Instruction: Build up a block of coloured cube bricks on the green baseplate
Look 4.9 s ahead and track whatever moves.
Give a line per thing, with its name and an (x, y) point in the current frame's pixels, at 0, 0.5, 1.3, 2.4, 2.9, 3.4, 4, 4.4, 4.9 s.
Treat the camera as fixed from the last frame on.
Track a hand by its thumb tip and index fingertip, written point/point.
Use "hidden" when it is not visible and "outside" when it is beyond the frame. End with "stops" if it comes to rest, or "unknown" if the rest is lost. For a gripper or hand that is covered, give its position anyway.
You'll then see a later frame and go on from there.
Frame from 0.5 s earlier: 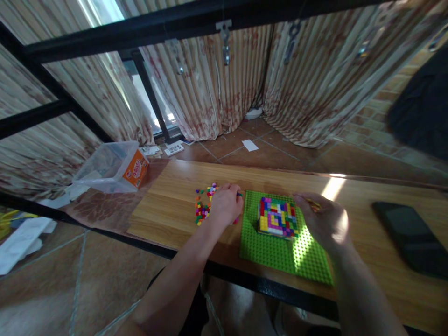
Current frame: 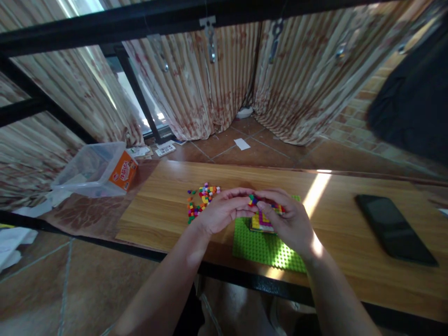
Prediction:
green cube brick: hidden (263, 200) (282, 193) (275, 201) (275, 202) hidden hidden hidden hidden
left hand: (252, 200)/(254, 195) (254, 201)/(257, 196) (247, 197)/(250, 193) (249, 201)/(251, 197) (251, 199)/(252, 194) (255, 202)/(257, 193) (260, 197)/(262, 196) (258, 202)/(264, 196) (251, 197)/(254, 191)
right hand: (260, 203)/(252, 195) (264, 200)/(262, 198) (284, 197)/(281, 189) (273, 200)/(274, 188) (272, 202)/(272, 187) (266, 200)/(262, 194) (264, 200)/(259, 199) (261, 199)/(258, 200) (286, 195)/(283, 195)

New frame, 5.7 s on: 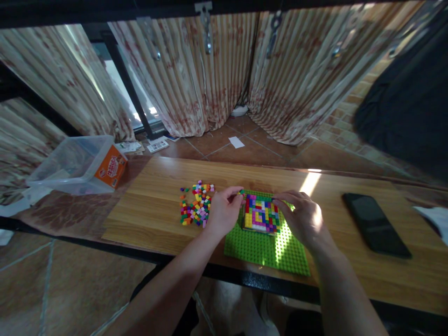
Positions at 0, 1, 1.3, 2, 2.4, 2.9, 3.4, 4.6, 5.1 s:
green cube brick: (242, 191) (245, 191) (253, 196) (270, 195) (281, 201) (274, 201) (275, 201) hidden hidden
yellow cube brick: hidden hidden hidden hidden (243, 193) (242, 193) (242, 193) (254, 199) (246, 193)
left hand: (243, 196)/(247, 190) (245, 195)/(248, 185) (250, 201)/(255, 186) (250, 201)/(253, 190) (243, 196)/(248, 189) (242, 196)/(247, 190) (243, 196)/(248, 190) (260, 202)/(261, 194) (247, 193)/(251, 192)
right hand: (276, 199)/(271, 201) (281, 195)/(279, 193) (258, 199)/(253, 196) (273, 198)/(268, 196) (284, 202)/(279, 204) (281, 200)/(274, 201) (279, 201)/(274, 203) (261, 206)/(257, 205) (288, 201)/(286, 201)

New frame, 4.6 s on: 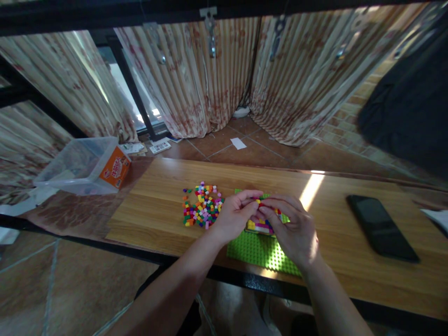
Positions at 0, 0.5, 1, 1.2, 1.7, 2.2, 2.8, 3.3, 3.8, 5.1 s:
red cube brick: hidden (288, 202) (280, 205) (280, 205) (280, 203) (278, 202) hidden hidden hidden hidden
yellow cube brick: (258, 201) (249, 194) (246, 192) (246, 193) (247, 194) (247, 193) (255, 198) hidden hidden hidden
left hand: (263, 204)/(265, 196) (250, 195)/(254, 193) (246, 195)/(252, 191) (247, 195)/(252, 190) (247, 195)/(252, 191) (247, 195)/(253, 191) (255, 201)/(260, 199) (266, 207)/(272, 207) (276, 204)/(278, 205) (273, 202)/(274, 207)
right hand: (264, 207)/(260, 206) (291, 203)/(290, 203) (284, 206)/(283, 208) (284, 206)/(283, 207) (282, 205)/(285, 205) (280, 199)/(279, 202) (278, 199)/(277, 202) (290, 191)/(282, 197) (291, 193)/(280, 199) (276, 200)/(272, 200)

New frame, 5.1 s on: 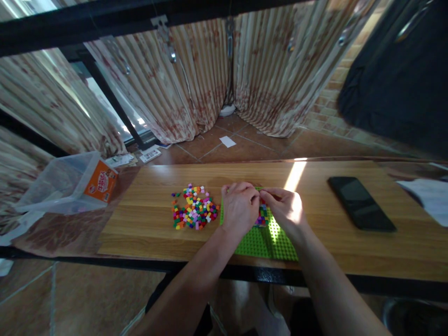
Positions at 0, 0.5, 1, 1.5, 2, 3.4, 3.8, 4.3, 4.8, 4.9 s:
left hand: (257, 195)/(259, 199) (242, 192)/(248, 193) (206, 195)/(212, 193) (218, 209)/(219, 211) (218, 198)/(224, 199) (257, 196)/(259, 198) (255, 197)/(259, 195) stops
right hand: (260, 192)/(258, 193) (267, 185)/(263, 188) (264, 188)/(264, 190) (258, 190)/(260, 190) (265, 185)/(265, 187) (263, 187)/(260, 188) (260, 190)/(258, 187) (258, 195)/(256, 188) (258, 195)/(255, 190) (258, 195)/(254, 191)

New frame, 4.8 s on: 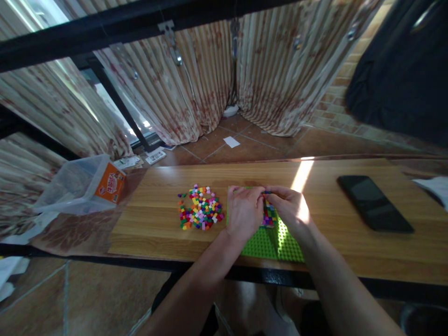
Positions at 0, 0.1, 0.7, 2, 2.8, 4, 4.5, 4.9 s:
orange cube brick: hidden hidden hidden hidden hidden (268, 186) (260, 196) hidden
orange cube brick: hidden hidden hidden hidden (218, 187) (242, 189) stops
left hand: (261, 198)/(266, 193) (261, 197)/(266, 192) (261, 197)/(265, 192) (200, 193)/(203, 185) (217, 188)/(218, 187) (244, 193)/(245, 192) (240, 191)/(241, 189) (241, 192)/(241, 191)
right hand: (265, 194)/(261, 190) (265, 195)/(260, 190) (273, 187)/(270, 186) (272, 190)/(273, 191) (275, 184)/(275, 185) (274, 189)/(269, 187) (264, 197)/(262, 198) (263, 195)/(261, 194)

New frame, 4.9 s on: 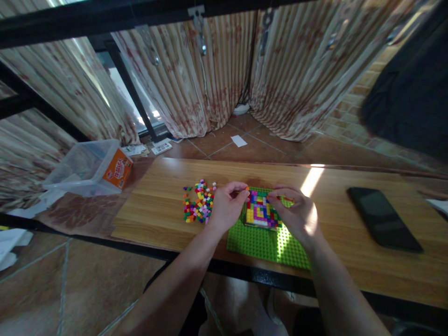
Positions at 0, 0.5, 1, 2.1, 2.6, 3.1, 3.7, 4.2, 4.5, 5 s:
orange cube brick: (247, 189) (248, 189) (250, 190) (258, 194) (267, 192) (264, 197) (264, 198) (264, 197) hidden hidden
pale pink cube brick: hidden hidden hidden hidden (249, 193) (249, 193) (258, 201) (260, 200) hidden hidden
left hand: (248, 192)/(249, 190) (249, 192)/(250, 190) (251, 193)/(253, 191) (255, 199)/(254, 184) (248, 194)/(252, 187) (248, 193)/(254, 190) (252, 200)/(262, 198) (253, 202)/(264, 196) (254, 203)/(265, 196) (250, 197)/(258, 192)
right hand: (270, 197)/(268, 196) (267, 196)/(269, 194) (267, 197)/(270, 194) (262, 197)/(256, 195) (271, 194)/(266, 192) (269, 198)/(265, 198) (267, 198)/(265, 198) (269, 198)/(265, 197) (270, 196)/(268, 195) (268, 195)/(268, 189)

